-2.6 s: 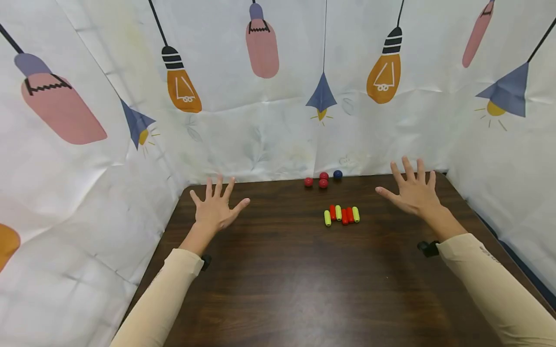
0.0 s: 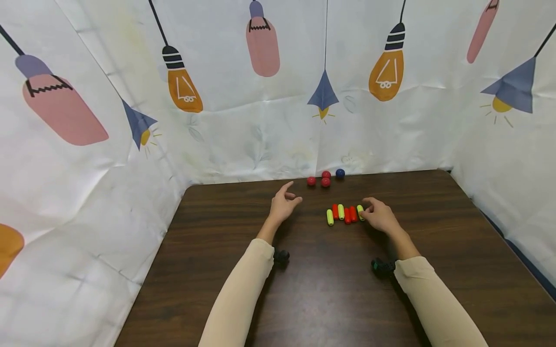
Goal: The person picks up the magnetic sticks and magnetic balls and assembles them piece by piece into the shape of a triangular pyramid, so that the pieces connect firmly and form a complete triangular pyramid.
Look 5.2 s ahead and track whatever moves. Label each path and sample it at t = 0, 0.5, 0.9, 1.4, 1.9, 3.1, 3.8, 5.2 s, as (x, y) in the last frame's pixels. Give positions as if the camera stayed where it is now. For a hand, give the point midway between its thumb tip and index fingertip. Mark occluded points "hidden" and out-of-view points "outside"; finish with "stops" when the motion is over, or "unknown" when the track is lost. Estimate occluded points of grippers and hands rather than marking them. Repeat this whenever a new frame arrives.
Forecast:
yellow magnetic stick: (361, 212) (366, 211) (369, 207) (370, 208) (370, 209) (348, 208) (321, 214) (318, 217)
red magnetic ball: (311, 181) (311, 181) (311, 181) (311, 181) (309, 184) (301, 197) (306, 206) (303, 217)
left hand: (289, 190) (296, 186) (303, 182) (307, 182) (305, 186) (296, 199) (300, 207) (299, 219)
right hand: (356, 207) (362, 211) (364, 209) (365, 209) (365, 210) (341, 209) (314, 216) (314, 217)

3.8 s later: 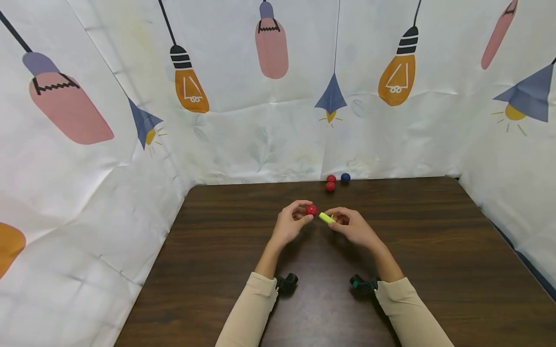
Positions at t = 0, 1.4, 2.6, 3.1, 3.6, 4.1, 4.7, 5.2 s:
yellow magnetic stick: (327, 219) (323, 222) (306, 224) (303, 226) (302, 227) (301, 226) stops
red magnetic ball: (312, 210) (309, 221) (293, 225) (290, 225) stops
red magnetic ball: (330, 187) (330, 187) (330, 187) (330, 187) (330, 187) (330, 188) (330, 194) (319, 202)
left hand: (305, 211) (304, 223) (287, 225) (285, 228) stops
right hand: (320, 221) (320, 221) (335, 204) (333, 187) (325, 187) (322, 190) (321, 197) (311, 204)

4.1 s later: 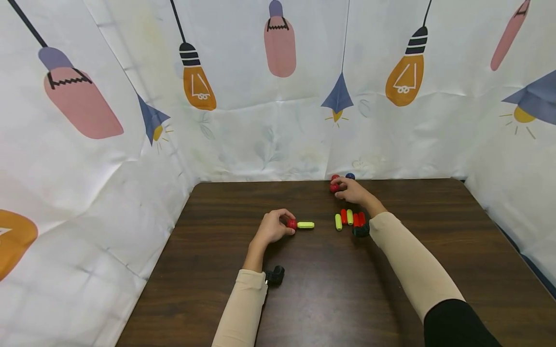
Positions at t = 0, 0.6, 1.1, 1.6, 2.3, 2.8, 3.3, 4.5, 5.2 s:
red magnetic ball: (334, 187) (335, 193) (324, 201) (320, 208) (316, 215) (317, 215) (317, 215) (314, 211) (311, 210)
right hand: (326, 190) (326, 196) (315, 203) (312, 211) (308, 218) (308, 218) (309, 216) (330, 201) (354, 213)

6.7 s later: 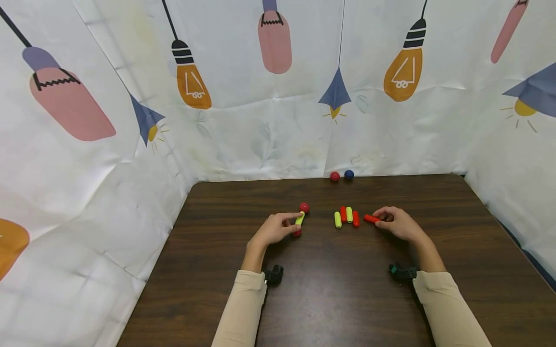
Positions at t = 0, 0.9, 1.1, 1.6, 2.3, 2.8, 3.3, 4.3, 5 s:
yellow magnetic stick: (300, 219) (300, 220) (300, 220) (300, 220) (300, 221) (300, 221) (299, 221) (299, 223) (301, 232)
red magnetic ball: (297, 232) (297, 233) (297, 233) (297, 233) (296, 235) (295, 234) (296, 235) (298, 237) (307, 244)
red magnetic ball: (304, 207) (304, 208) (303, 208) (304, 208) (303, 209) (303, 209) (305, 209) (300, 210) (293, 220)
red magnetic stick: (373, 220) (378, 220) (378, 215) (366, 210) (329, 218) (321, 214) (317, 214) (311, 217) (306, 220)
right hand: (368, 221) (375, 221) (375, 218) (361, 213) (324, 221) (314, 217) (309, 217) (306, 220) (304, 221)

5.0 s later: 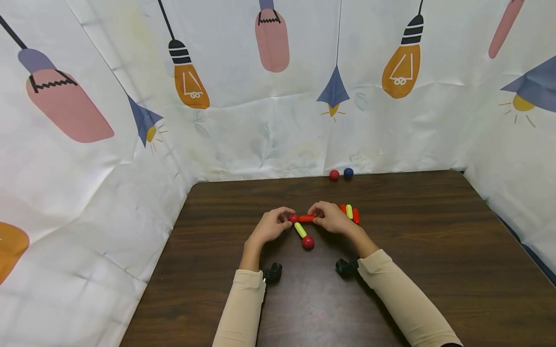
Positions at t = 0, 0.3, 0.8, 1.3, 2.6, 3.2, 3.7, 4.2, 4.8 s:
blue magnetic ball: (348, 173) (348, 173) (348, 173) (348, 173) (347, 174) (355, 182) (351, 187) (347, 188) (338, 195)
right hand: (303, 220) (303, 220) (302, 220) (310, 208) (340, 175) (347, 183) (343, 187) (338, 188) (329, 196)

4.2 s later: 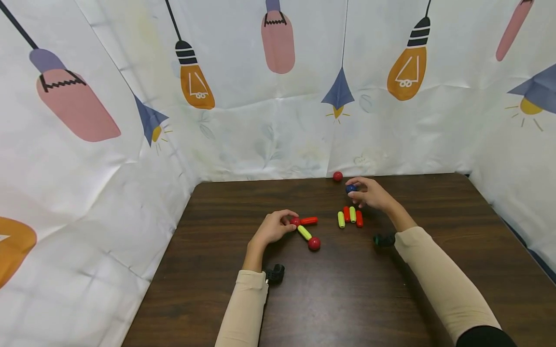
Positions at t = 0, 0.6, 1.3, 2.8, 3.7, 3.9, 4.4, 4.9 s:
blue magnetic ball: (351, 190) (342, 197) (328, 210) (322, 219) stops
right hand: (341, 190) (332, 198) (318, 211) (316, 219) (348, 202) (352, 202) (355, 210) (351, 217)

